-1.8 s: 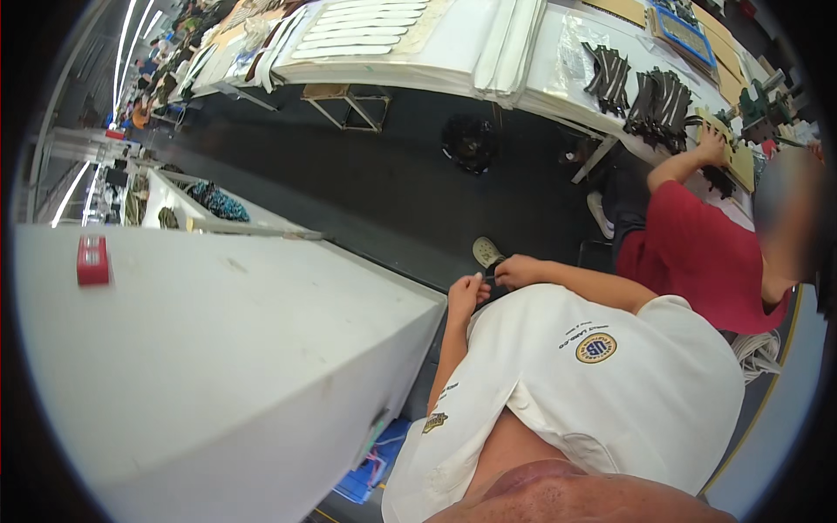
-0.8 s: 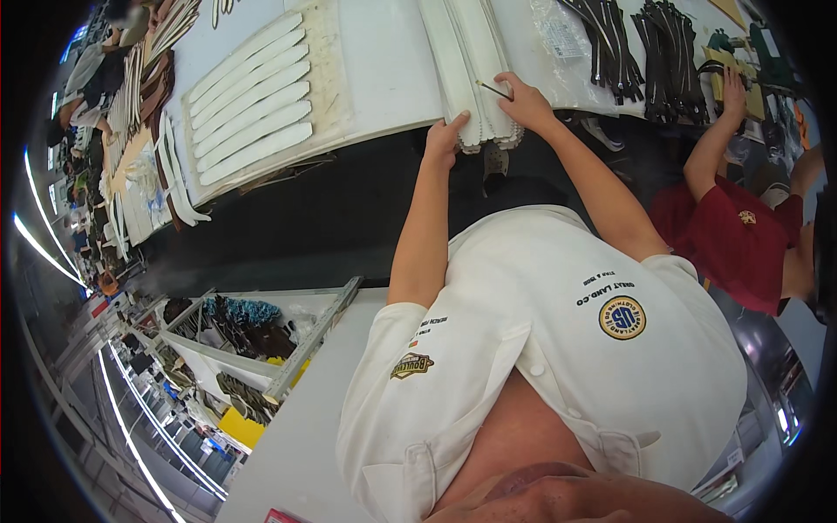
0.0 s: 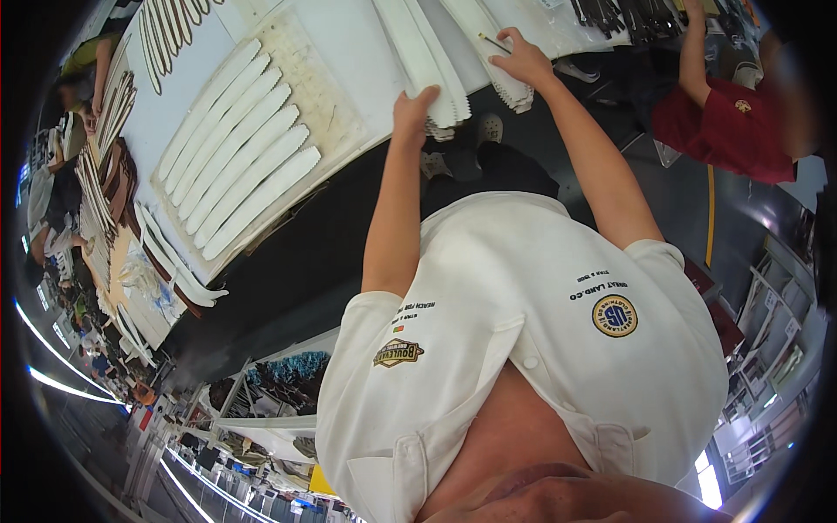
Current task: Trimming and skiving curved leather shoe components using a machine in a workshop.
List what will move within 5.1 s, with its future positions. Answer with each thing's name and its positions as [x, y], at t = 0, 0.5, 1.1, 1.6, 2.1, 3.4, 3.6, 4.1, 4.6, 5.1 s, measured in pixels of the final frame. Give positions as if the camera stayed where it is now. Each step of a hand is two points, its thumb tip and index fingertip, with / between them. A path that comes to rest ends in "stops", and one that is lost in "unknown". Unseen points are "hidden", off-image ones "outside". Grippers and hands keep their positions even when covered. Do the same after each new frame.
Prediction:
thin dark tool with yellow tip: [497, 44] [442, 85] [567, 156] [694, 297] [704, 358] [678, 399] [675, 388] [663, 398] stops
thick stack of white leather strips: [421, 59] [403, 73] [547, 156] [717, 307] [731, 345] [688, 400] [682, 397] [681, 400] [665, 403] [670, 402]
narrow stack of white leather strips: [487, 42] [486, 23] [486, 23] [486, 23] hidden hidden hidden hidden hidden hidden
left hand: [435, 87]/[428, 85] [420, 133]/[430, 135] [489, 106]/[487, 52] [669, 314]/[686, 299] [705, 341]/[705, 341] [673, 410]/[668, 411] [665, 407]/[659, 405] [695, 373]/[694, 378] [703, 368]/[698, 371] [701, 364]/[698, 370]
right hand: [494, 59]/[505, 37] [420, 110]/[423, 102] [563, 196]/[560, 168] [696, 286]/[696, 270] [710, 343]/[708, 344] [680, 397]/[672, 410] [677, 388]/[669, 399] [669, 394]/[655, 405] stops

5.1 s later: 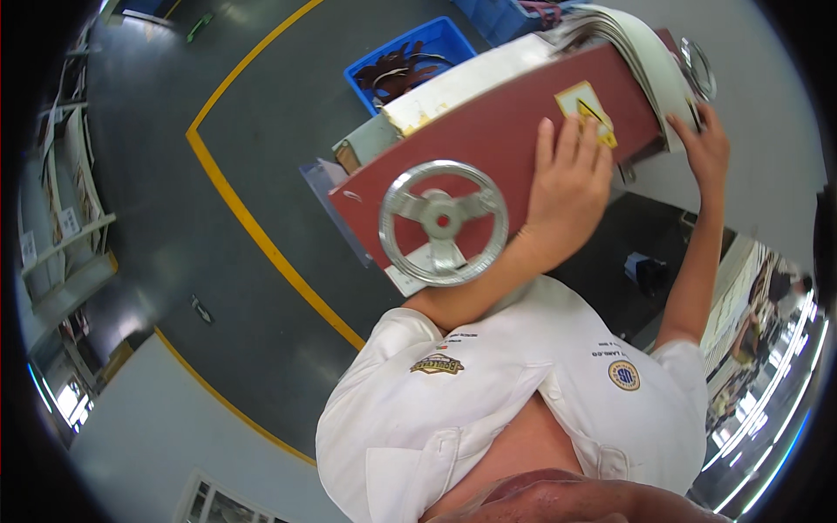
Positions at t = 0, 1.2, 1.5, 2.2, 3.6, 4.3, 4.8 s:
thin dark tool with yellow tip: [694, 118] [632, 207] [564, 227] [564, 197] [555, 223] [520, 164] [519, 160]
thick stack of white leather strips: [651, 65] [690, 256] stops
small bunch of white leather strips: hidden [551, 219] [521, 236] [464, 253] [484, 186] [483, 177] [480, 167]
white serrated leather strip: hidden hidden hidden [539, 222] [534, 214] [518, 206] [516, 199]
left hand: [603, 176]/[600, 147] [574, 226]/[575, 193] [548, 249]/[542, 233] [484, 248]/[482, 230] [511, 189]/[508, 189] [509, 190]/[501, 190] [504, 184]/[494, 184]
right hand: [673, 115]/[693, 104] [600, 230]/[591, 213] [545, 242]/[557, 229] [540, 213]/[531, 214] [537, 192]/[533, 201] [511, 177]/[518, 179] [510, 174]/[517, 180]

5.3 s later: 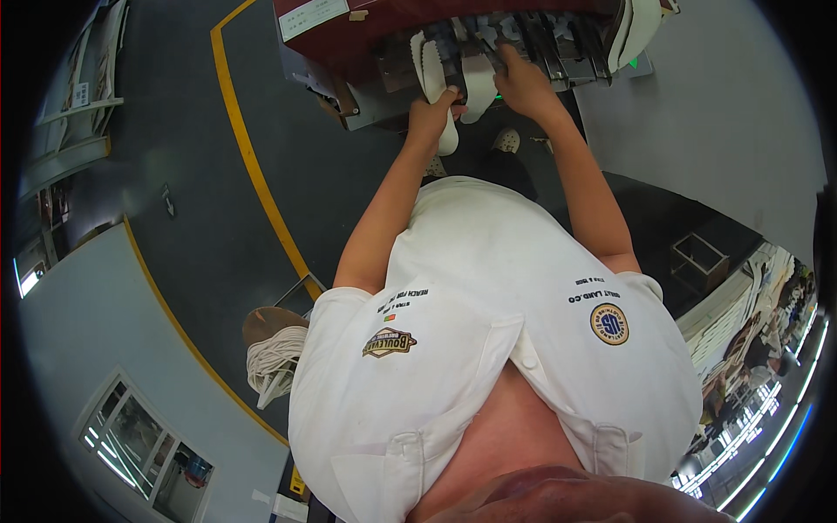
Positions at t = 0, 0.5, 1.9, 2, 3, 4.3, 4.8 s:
thin dark tool with yellow tip: [494, 58] [478, 43] [475, 85] [488, 96] [593, 117] [489, 77] [489, 60]
small bunch of white leather strips: [433, 78] [444, 80] [439, 99] [429, 92] [378, 104] [450, 72] [453, 60]
white serrated leather strip: [479, 92] [483, 84] [481, 68] [481, 68] hidden hidden hidden
white serrated leather strip: hidden hidden [455, 114] [460, 113] [586, 135] [483, 98] [482, 92]
left hand: [455, 88]/[456, 91] [465, 94]/[469, 101] [433, 92]/[473, 107] [430, 90]/[467, 100] [397, 116]/[409, 107] [467, 87]/[462, 100] [469, 77]/[463, 86]
right hand: [501, 69]/[498, 53] [491, 49]/[480, 42] [464, 108]/[472, 101] [467, 109]/[473, 102] [589, 128]/[576, 128] [477, 79]/[484, 94] [476, 69]/[488, 82]

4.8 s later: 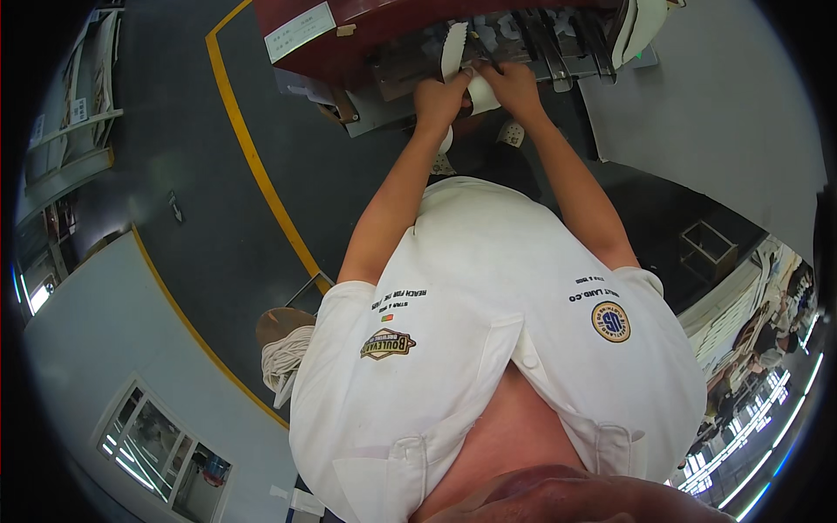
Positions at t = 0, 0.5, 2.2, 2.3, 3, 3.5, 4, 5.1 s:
thin dark tool with yellow tip: [489, 58] [485, 42] [484, 66] [487, 66] [472, 115] [546, 113] [676, 135] [505, 68]
small bunch of white leather strips: [452, 59] [452, 75] [450, 132] [450, 132] [426, 113] [431, 101] [309, 168] [447, 99]
white serrated leather strip: [483, 94] [476, 80] [473, 79] [473, 79] [473, 79] hidden hidden hidden
white serrated leather strip: hidden hidden hidden hidden [447, 142] [516, 121] [652, 138] [493, 106]
left hand: [469, 76]/[464, 84] [472, 94]/[467, 92] [460, 133]/[476, 132] [459, 131]/[475, 127] [433, 115]/[455, 114] [442, 105]/[452, 100] [247, 173]/[262, 152] [466, 80]/[471, 91]
right hand: [476, 67]/[489, 79] [498, 57]/[493, 41] [463, 96]/[467, 86] [462, 97]/[466, 89] [458, 137]/[458, 129] [526, 113]/[532, 126] [671, 130]/[659, 134] [494, 75]/[491, 86]

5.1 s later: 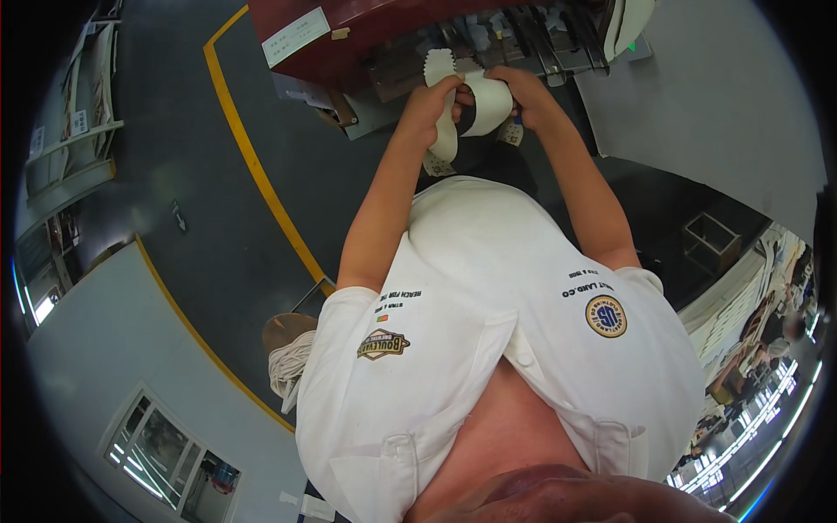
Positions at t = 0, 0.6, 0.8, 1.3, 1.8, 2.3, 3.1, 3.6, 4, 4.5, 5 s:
thin dark tool with yellow tip: [498, 65] [497, 64] [491, 61] [490, 64] [488, 56] [482, 46] [478, 41] [476, 40] [475, 40] [486, 37] [491, 111]
small bunch of white leather strips: [442, 98] [444, 79] [446, 77] [452, 72] [453, 60] [451, 76] [455, 77] [457, 73] [456, 70] [448, 74] [459, 103]
white serrated leather strip: [488, 103] [487, 96] [480, 97] [477, 98] [477, 92] [478, 81] [485, 81] [487, 87] [488, 84] [481, 81] [482, 78]
right hand: [488, 72]/[485, 84] [485, 70]/[488, 81] [473, 64]/[487, 77] [476, 70]/[485, 83] [472, 63]/[487, 77] [484, 50]/[481, 39] [486, 48]/[484, 44] [481, 48]/[483, 43] [486, 41]/[483, 40] [502, 45]/[491, 34] [471, 123]/[475, 115]

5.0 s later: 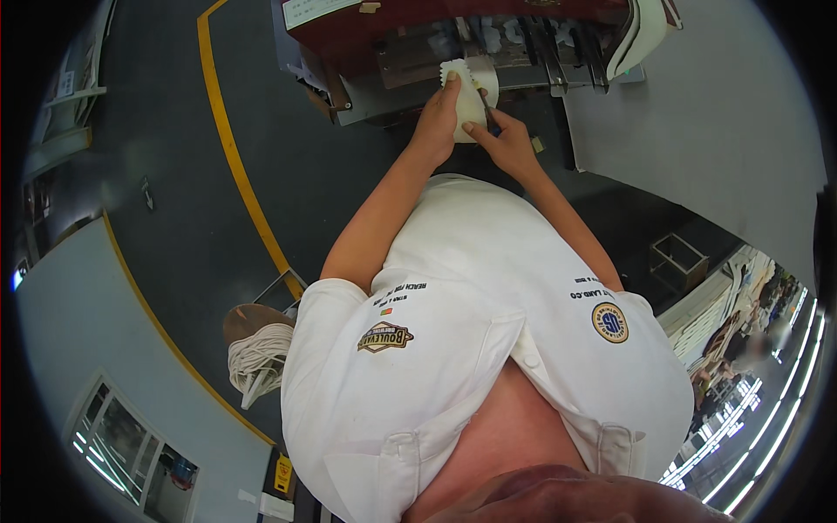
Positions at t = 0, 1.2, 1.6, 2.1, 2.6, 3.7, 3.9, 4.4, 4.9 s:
thin dark tool with yellow tip: [489, 115] [505, 80] [489, 59] [493, 52] [498, 59] [665, 10] [659, 20] [639, 52] [613, 89]
small bunch of white leather strips: [463, 102] [492, 113] [478, 98] [479, 101] [484, 99] [482, 107] [482, 107] hidden hidden
thin bunch of white leather strips: hidden hidden hidden hidden hidden [640, 11] outside outside [513, 43]
left hand: [457, 79]/[475, 87] [469, 67]/[469, 86] [467, 79]/[458, 88] [470, 68]/[457, 76] [472, 70]/[461, 75] [602, 27]/[608, 19] [617, 22]/[625, 6] outside [525, 21]/[542, 14]
right hand: [469, 124]/[473, 117] [488, 89]/[487, 102] [474, 72]/[481, 85] [481, 65]/[488, 78] [483, 71]/[492, 79] [651, 15]/[667, 21] outside unknown

